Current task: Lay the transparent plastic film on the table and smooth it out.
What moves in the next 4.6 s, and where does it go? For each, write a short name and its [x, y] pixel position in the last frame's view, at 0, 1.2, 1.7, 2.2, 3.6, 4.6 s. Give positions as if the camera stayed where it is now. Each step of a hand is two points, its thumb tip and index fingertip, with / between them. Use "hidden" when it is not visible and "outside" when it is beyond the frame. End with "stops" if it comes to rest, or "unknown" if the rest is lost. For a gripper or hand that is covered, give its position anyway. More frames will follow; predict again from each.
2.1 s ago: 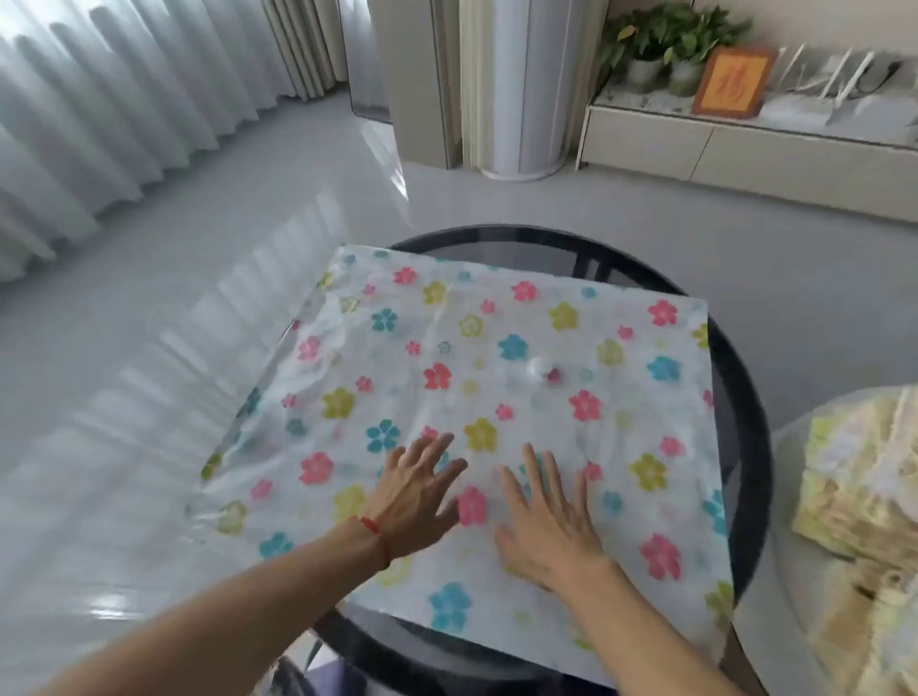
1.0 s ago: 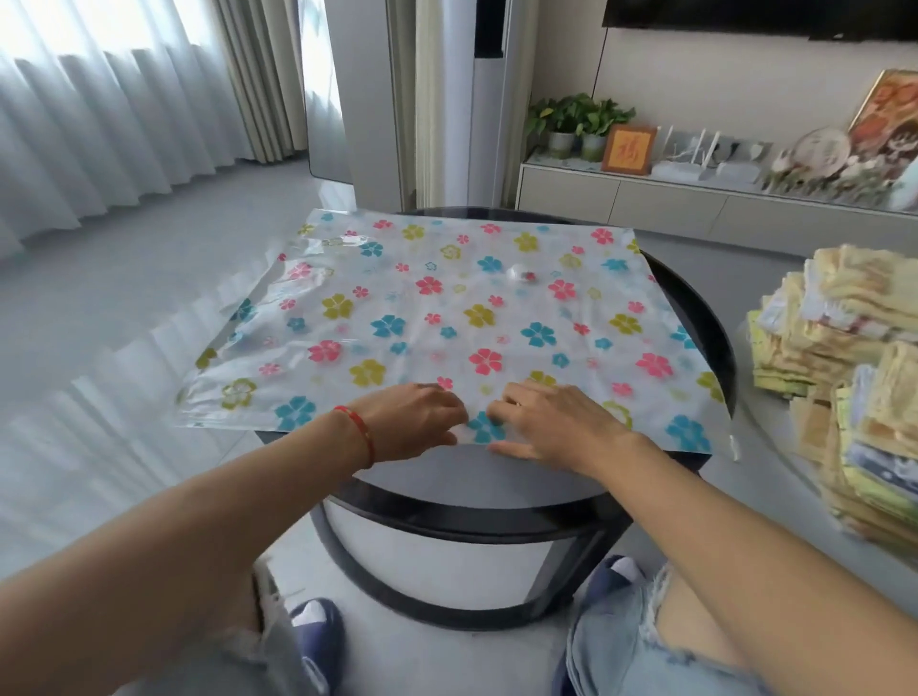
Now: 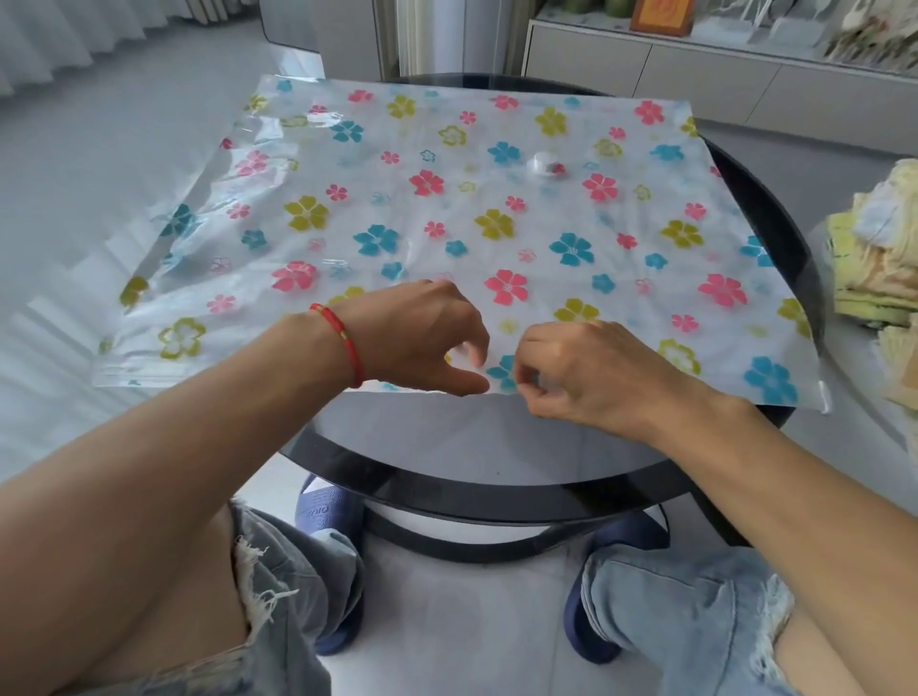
left hand: [495, 378]/[489, 359] [486, 366]/[479, 369] [501, 331]/[501, 338] [515, 329]/[523, 311] [519, 263]/[556, 268] [551, 269]/[610, 246]
right hand: [521, 375]/[526, 378] [528, 365]/[536, 367] [507, 320]/[483, 359] [510, 328]/[486, 348] [544, 342]/[530, 345] [601, 289]/[645, 288]

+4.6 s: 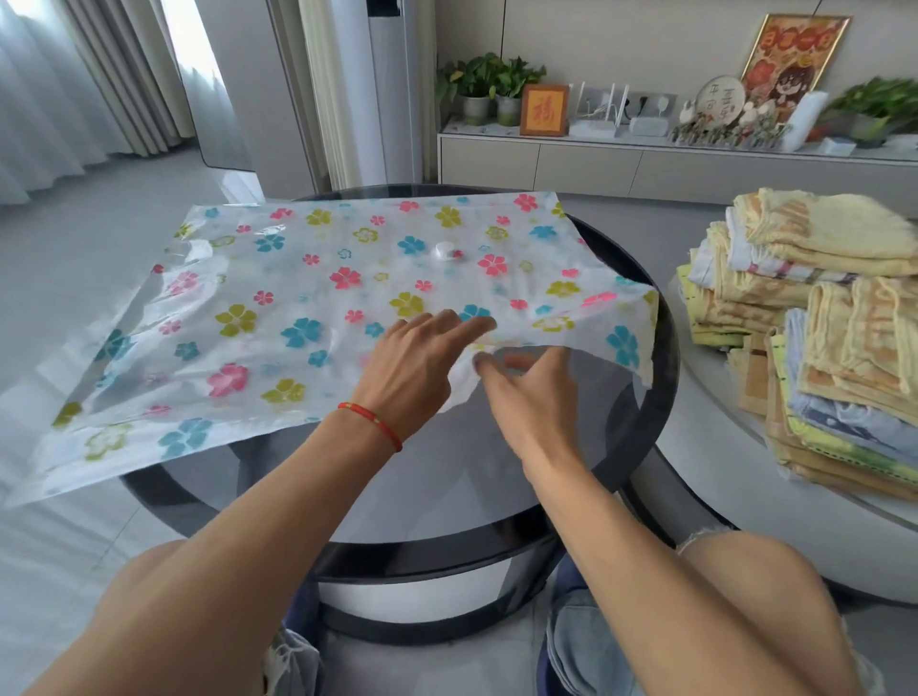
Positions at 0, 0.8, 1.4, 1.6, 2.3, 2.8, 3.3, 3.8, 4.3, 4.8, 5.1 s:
left hand: [437, 342]/[483, 317] [439, 351]/[505, 320] [471, 290]/[509, 286] [543, 319]/[544, 294] [525, 296]/[526, 299] [522, 285]/[534, 279] [374, 418]/[379, 388] [335, 324]/[338, 349] [329, 364]/[307, 388] [297, 319]/[300, 343] [261, 374]/[231, 402]
right hand: [480, 353]/[522, 346] [527, 344]/[579, 330] [555, 391]/[588, 344] [538, 339]/[594, 321] [589, 325]/[674, 285] [593, 367]/[667, 292] [577, 331]/[572, 331] [411, 462]/[386, 455] [345, 399]/[352, 412] [303, 433]/[315, 401] [303, 398]/[311, 415]

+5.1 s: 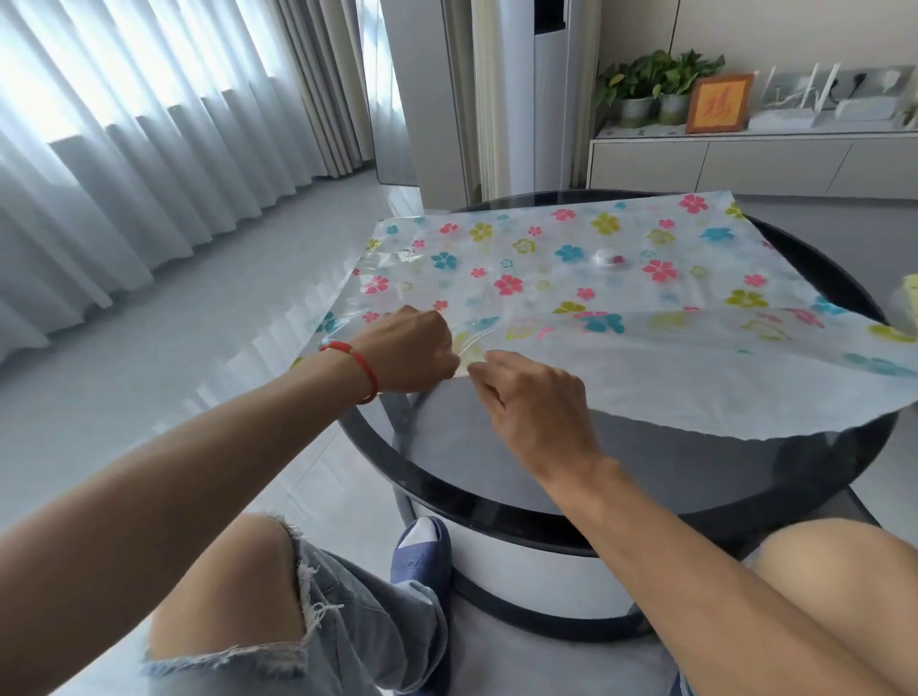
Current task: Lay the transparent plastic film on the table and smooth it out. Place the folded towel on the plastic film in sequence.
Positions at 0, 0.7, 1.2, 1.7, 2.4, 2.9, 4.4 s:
flower-print transparent plastic bag: [552, 309] [559, 310] [571, 310] [565, 315] [570, 311] [565, 333] [573, 315]
left hand: [450, 350]/[430, 369] [443, 360]/[431, 358] [413, 311]/[405, 342] [391, 338]/[397, 355] [375, 295]/[365, 314] [574, 296]/[592, 268] [703, 227]/[657, 222]
right hand: [482, 373]/[488, 389] [443, 389]/[440, 392] [423, 447]/[422, 423] [421, 438]/[389, 423] [439, 398]/[459, 355] [674, 286]/[664, 264] outside

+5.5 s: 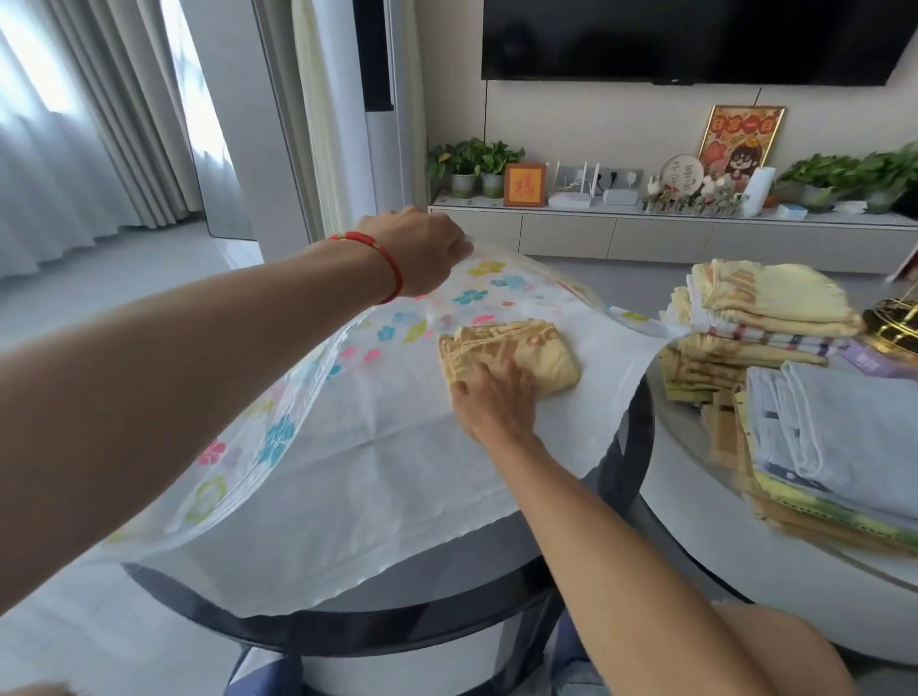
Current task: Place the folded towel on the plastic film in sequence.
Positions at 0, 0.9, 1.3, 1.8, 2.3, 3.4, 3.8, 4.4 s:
flower-print transparent plastic bag: [394, 387] [377, 397] [399, 402] [400, 384] [376, 385] [391, 388] [393, 400] [384, 405]
pale yellow towel with orange pattern: [509, 356] [527, 336] [527, 336] [527, 336] [527, 336] [527, 336] [519, 328] [506, 326]
light gray towel: [839, 431] [839, 431] [838, 432] [869, 400] [466, 424] [425, 357] [414, 350] [414, 350]
left hand: [469, 233]/[451, 253] [499, 282]/[476, 284] [519, 301]/[497, 299] [454, 301]/[454, 283] [452, 249]/[427, 262] [467, 265]/[446, 278] [472, 266]/[451, 292] [480, 270]/[468, 286]
right hand: [462, 383]/[475, 361] [555, 408]/[554, 412] [895, 443]/outside [897, 407]/[876, 380] [492, 421]/[476, 425] [380, 399]/[386, 360] [506, 362]/[524, 351] [620, 413]/[649, 446]

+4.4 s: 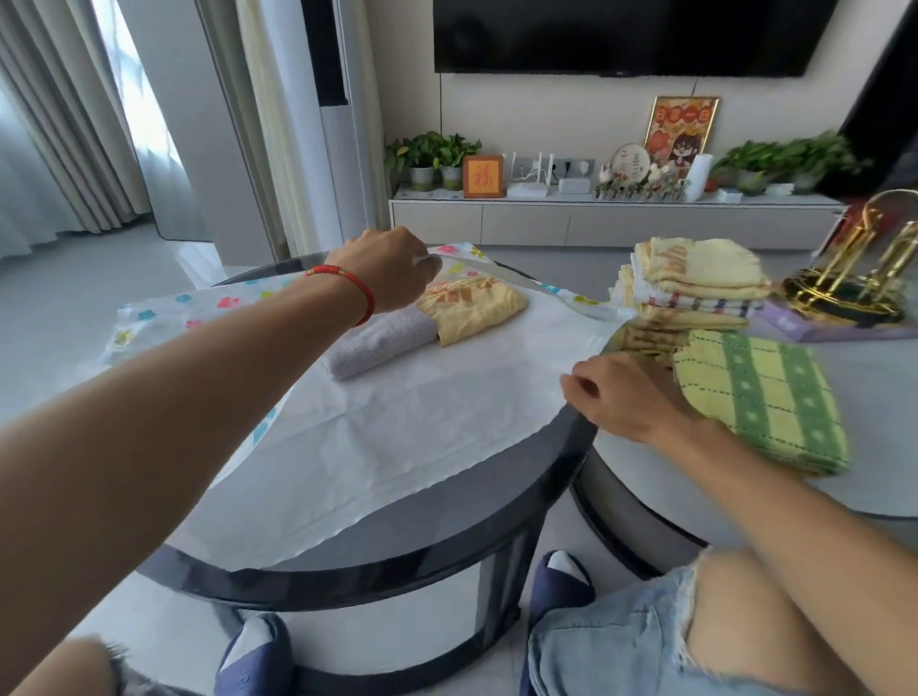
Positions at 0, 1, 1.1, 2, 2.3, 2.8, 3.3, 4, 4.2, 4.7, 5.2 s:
flower-print transparent plastic bag: [359, 380] [350, 376] [339, 385] [349, 370] [350, 370] [354, 358] [365, 385] [382, 379] [380, 380] [383, 380] [382, 349]
green and yellow checked towel: [760, 395] [683, 417] [602, 459] [273, 394] [272, 395] [270, 363] hidden hidden hidden hidden [292, 370]
tan orange towel: [732, 459] [732, 459] [732, 459] [732, 459] [732, 459] [732, 459] [732, 459] [736, 401] [741, 392] [540, 389] [452, 288]
left hand: [440, 250]/[430, 267] [339, 300]/[301, 300] [334, 282]/[288, 298] [313, 264]/[301, 297] [312, 264]/[305, 300] [310, 259]/[307, 295] [427, 289]/[422, 273] [503, 262]/[498, 265] [503, 255]/[499, 260] [491, 218]/[484, 236] [484, 186]/[467, 209]
right hand: [573, 375]/[598, 401] [727, 373]/[671, 367] [639, 399]/[590, 399] [227, 429]/[221, 449] [266, 444]/[244, 429] [240, 416]/[239, 392] [566, 407]/[561, 421] [750, 392]/[795, 396] [758, 372]/[757, 374] [576, 357]/[545, 373] [468, 274]/[456, 283]

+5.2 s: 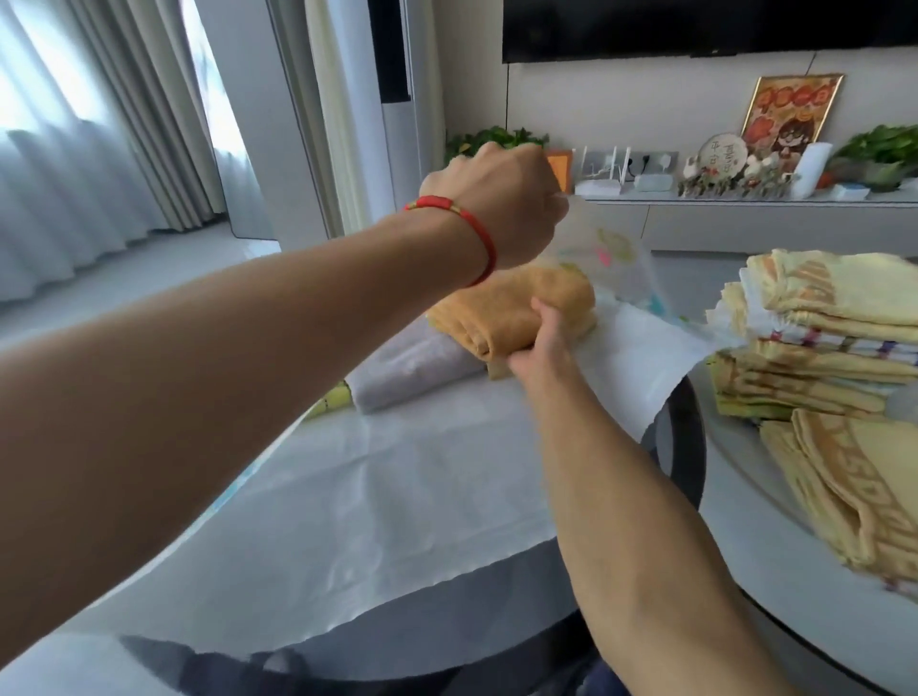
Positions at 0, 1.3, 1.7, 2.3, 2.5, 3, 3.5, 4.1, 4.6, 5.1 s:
flower-print transparent plastic bag: [416, 395] [424, 425] [419, 423] [385, 424] [354, 426] [370, 400] [379, 429] [407, 436] [387, 441] [340, 369]
tan orange towel: [509, 306] [540, 324] stops
yellow towel with orange lettering: [853, 488] [848, 484] [876, 490] [638, 493] [469, 388] [409, 333] [422, 346] stops
white towel with colored stripes: hidden outside outside outside outside outside outside [899, 517] outside [121, 652]
left hand: [560, 189]/[534, 218] [615, 280]/[610, 262] [524, 328]/[563, 289] [470, 213]/[470, 225] [462, 179]/[496, 187] [453, 154]/[497, 162] [498, 217]/[496, 234] [542, 251]/[516, 270] [423, 305]/[430, 283] [255, 261]/[269, 281]
right hand: [529, 293]/[514, 302] [878, 476]/[894, 480] [907, 499]/outside [685, 448]/[625, 442] [513, 357]/[477, 355] [402, 339]/[409, 329] [468, 398]/[456, 403] outside [913, 548]/[857, 510] [362, 451]/[343, 429]

